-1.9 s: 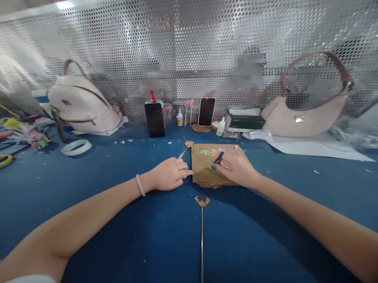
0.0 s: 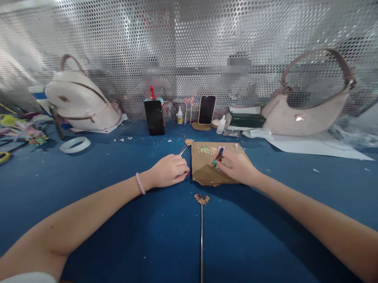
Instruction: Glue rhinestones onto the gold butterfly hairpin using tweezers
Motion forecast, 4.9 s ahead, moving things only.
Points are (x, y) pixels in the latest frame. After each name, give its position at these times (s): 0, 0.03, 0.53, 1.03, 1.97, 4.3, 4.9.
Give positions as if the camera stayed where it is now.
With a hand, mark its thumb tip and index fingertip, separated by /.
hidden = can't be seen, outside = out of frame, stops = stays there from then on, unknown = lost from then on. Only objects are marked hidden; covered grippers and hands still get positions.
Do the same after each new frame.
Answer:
metal tweezers: (220, 154) (220, 154) (219, 154) (218, 154) hidden hidden (249, 140)
left hand: (188, 176)/(188, 170) (188, 176)/(188, 170) (188, 176)/(188, 171) (191, 169)/(193, 161) (197, 168)/(198, 161) (201, 160)/(199, 155) (198, 160)/(196, 158)

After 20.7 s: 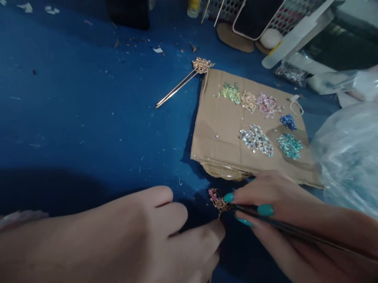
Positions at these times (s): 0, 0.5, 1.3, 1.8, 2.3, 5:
metal tweezers: (298, 231) outside outside outside outside hidden
clear plastic bag: (350, 157) (350, 157) (350, 157) outside outside hidden
left hand: outside/(214, 254) (178, 260)/(209, 250) (175, 251)/(210, 246) unknown
right hand: (245, 214)/(233, 206) (366, 147)/outside (377, 144)/outside outside outside (285, 194)/(316, 205)

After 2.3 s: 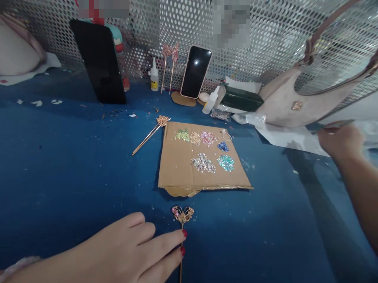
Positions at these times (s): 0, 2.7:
metal tweezers: (335, 126) (228, 193)
right hand: (316, 113)/(321, 107) (208, 196)/(209, 198)

